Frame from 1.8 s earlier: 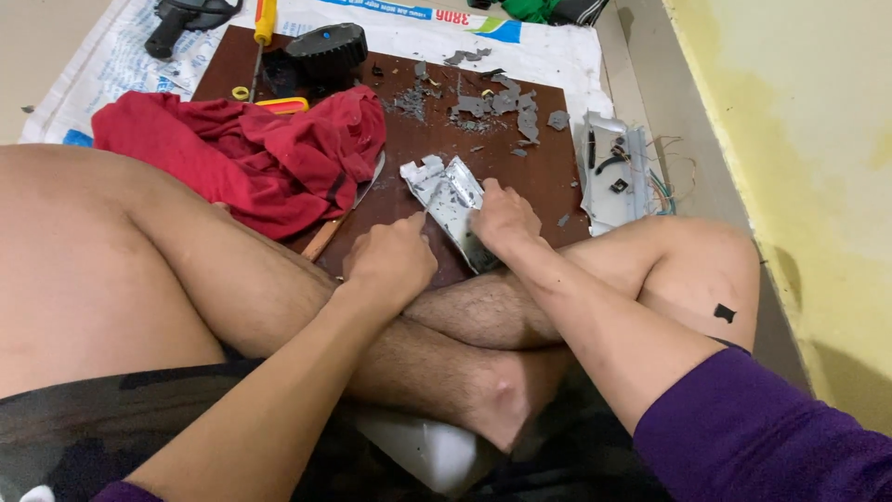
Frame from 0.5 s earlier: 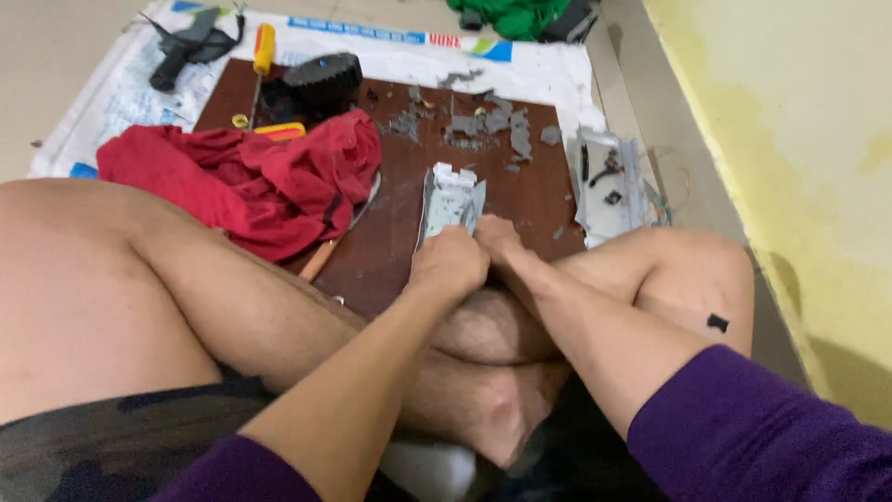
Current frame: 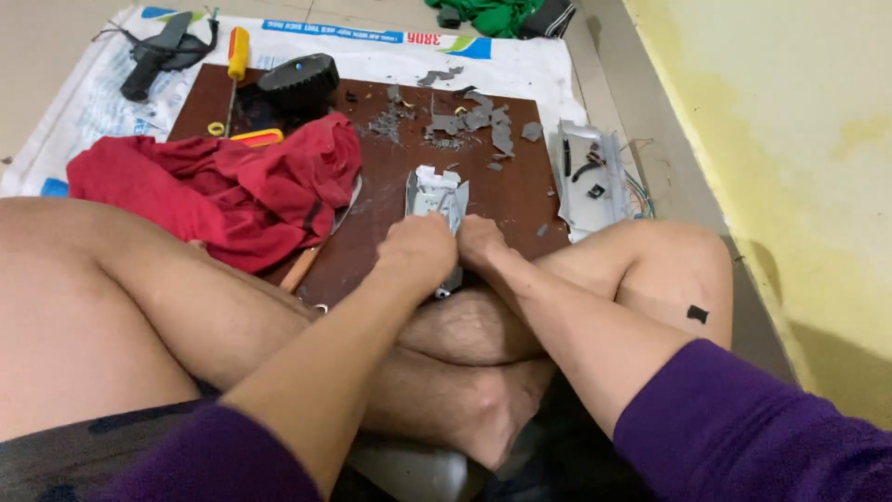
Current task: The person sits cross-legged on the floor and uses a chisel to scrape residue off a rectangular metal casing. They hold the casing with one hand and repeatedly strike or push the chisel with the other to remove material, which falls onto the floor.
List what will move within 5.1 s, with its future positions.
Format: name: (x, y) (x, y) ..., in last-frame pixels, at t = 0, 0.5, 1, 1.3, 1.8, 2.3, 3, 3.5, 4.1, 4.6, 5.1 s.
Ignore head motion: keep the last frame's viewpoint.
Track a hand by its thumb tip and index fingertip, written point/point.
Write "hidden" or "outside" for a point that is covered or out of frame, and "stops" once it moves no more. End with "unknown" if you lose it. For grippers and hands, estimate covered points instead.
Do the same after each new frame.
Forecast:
thin metal chisel: (439, 209) (449, 256) (421, 280) (439, 256) (443, 251) (441, 253) (446, 244) (448, 241) (446, 235) (450, 237) (450, 226)
left hand: (438, 225)/(429, 239) (443, 264)/(429, 283) (405, 318)/(411, 321) (432, 292)/(433, 290) (440, 292)/(445, 301) (437, 272)/(436, 280) (440, 280)/(449, 292) (445, 277)/(444, 290) (442, 266)/(444, 270) (446, 263)/(450, 275) (447, 255)/(446, 266)
right hand: (461, 233)/(462, 240) (462, 236)/(471, 240) (453, 237)/(469, 229) (454, 249)/(477, 235) (450, 248)/(465, 245) (457, 251)/(475, 244) (460, 240)/(474, 239) (463, 235)/(474, 233) (456, 236)/(467, 236) stops

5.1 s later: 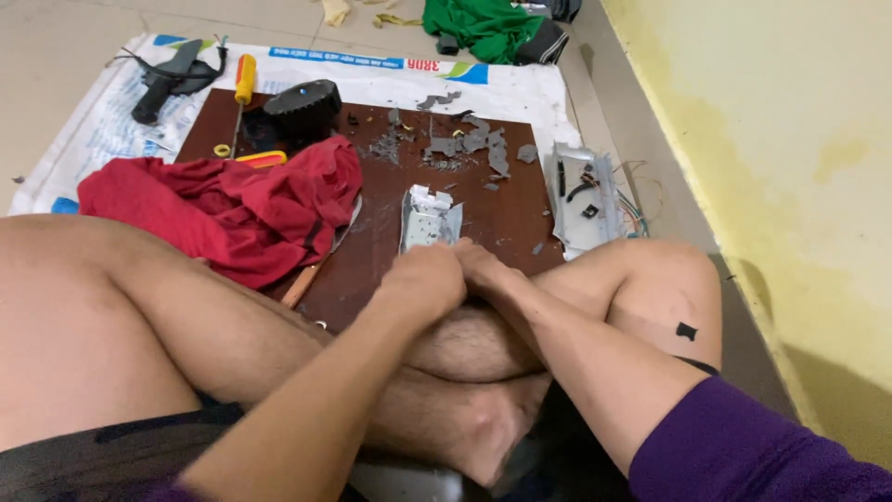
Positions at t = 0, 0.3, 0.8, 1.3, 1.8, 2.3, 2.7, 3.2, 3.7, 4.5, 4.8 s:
thin metal chisel: (445, 241) (441, 259) (442, 249) (441, 235) (434, 255) (441, 242) (437, 243) (440, 233) (443, 266) (437, 266) (438, 271)
left hand: (442, 270)/(441, 280) (446, 290)/(441, 293) (438, 282)/(437, 287) (445, 249)/(438, 269) (432, 269)/(428, 285) (441, 266)/(440, 286) (430, 268)/(438, 287) (439, 258)/(443, 271) (439, 297)/(439, 310) (427, 299)/(432, 308) (431, 297)/(441, 310)

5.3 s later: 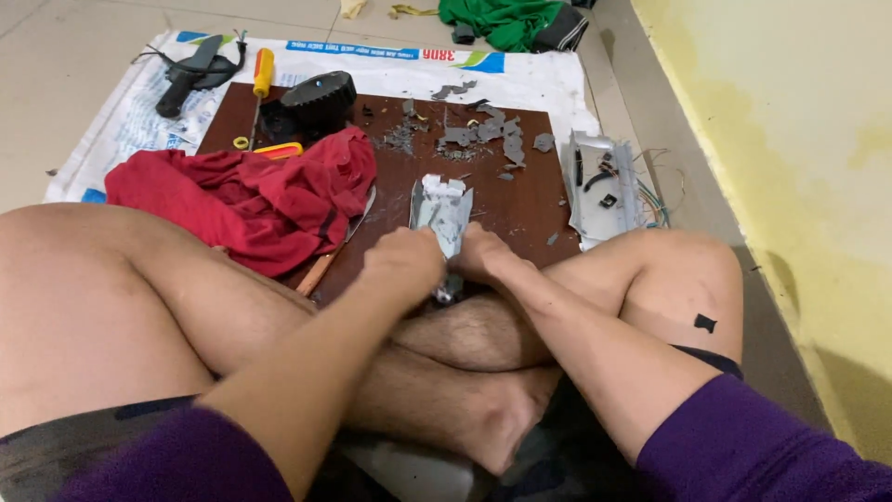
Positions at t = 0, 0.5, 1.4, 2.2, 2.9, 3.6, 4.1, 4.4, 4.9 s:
silver rectangular metal casing: (443, 229) (478, 139) (512, 135) (462, 222) (443, 235) (449, 225) (458, 217) (450, 235) (449, 234)
thin metal chisel: (429, 222) (376, 208) (412, 287) (377, 232) (374, 233) (361, 202) (376, 218) stops
left hand: (421, 249)/(420, 255) (377, 227)/(379, 210) (401, 297)/(402, 286) (355, 243)/(368, 242) (328, 255)/(323, 262) (349, 218)/(356, 217) (363, 231)/(367, 230) stops
right hand: (434, 265)/(465, 241) (520, 172)/(503, 139) (544, 182)/(561, 157) (507, 249)/(497, 243) (501, 255)/(505, 246) (501, 250)/(497, 236) (495, 240)/(503, 229) (486, 244)/(499, 237) (463, 257)/(493, 237)

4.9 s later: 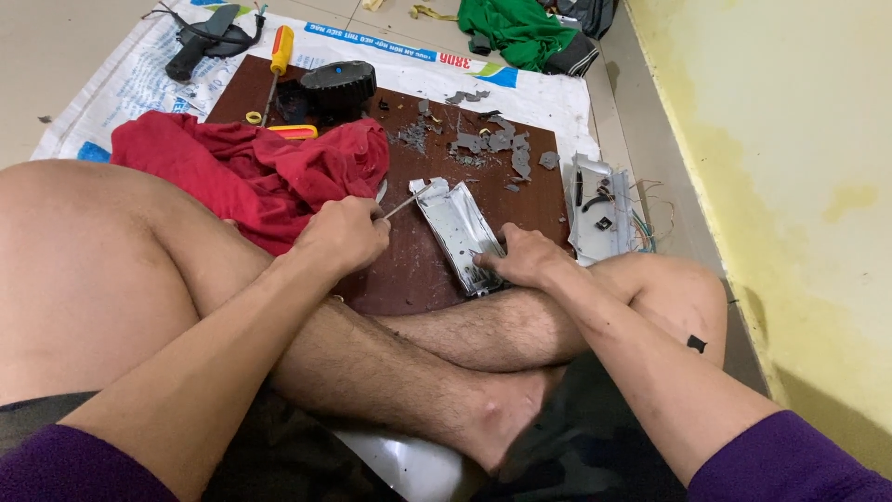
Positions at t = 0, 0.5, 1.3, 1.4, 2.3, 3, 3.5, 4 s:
silver rectangular metal casing: (460, 236) (463, 232) (464, 248) (462, 249) (463, 250) (462, 254) (460, 247) (464, 246)
thin metal chisel: (392, 213) (394, 214) (404, 259) (400, 262) (403, 271) (426, 275) (443, 255) (404, 250)
left hand: (379, 224)/(381, 222) (380, 228)/(383, 224) (380, 273)/(380, 278) (376, 274)/(366, 274) (372, 283)/(367, 289) (395, 308)/(400, 314) (408, 278)/(410, 289) (389, 267)/(397, 270)
right hand: (472, 259)/(500, 244) (506, 239)/(523, 217) (434, 285)/(459, 217) (433, 287)/(458, 217) (436, 289)/(455, 219) (435, 293)/(457, 227) (433, 289)/(448, 219) (431, 282)/(459, 217)

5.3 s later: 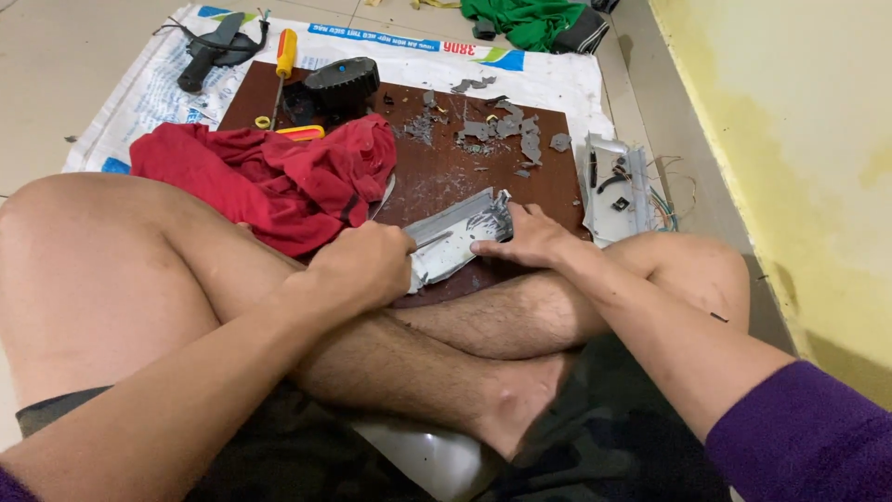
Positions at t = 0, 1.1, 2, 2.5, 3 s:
silver rectangular metal casing: (450, 241) (462, 245) (462, 245) (463, 246) (474, 232)
thin metal chisel: (422, 244) (460, 232) (452, 237) (441, 247) (444, 246)
left hand: (395, 262)/(401, 262) (435, 261)/(439, 266) (425, 267)/(428, 272) (429, 277)/(433, 259) (422, 280)/(427, 270)
right hand: (468, 243)/(508, 206) (476, 257)/(494, 202) (481, 253)/(496, 199) (482, 237)/(522, 191) (496, 226)/(515, 217)

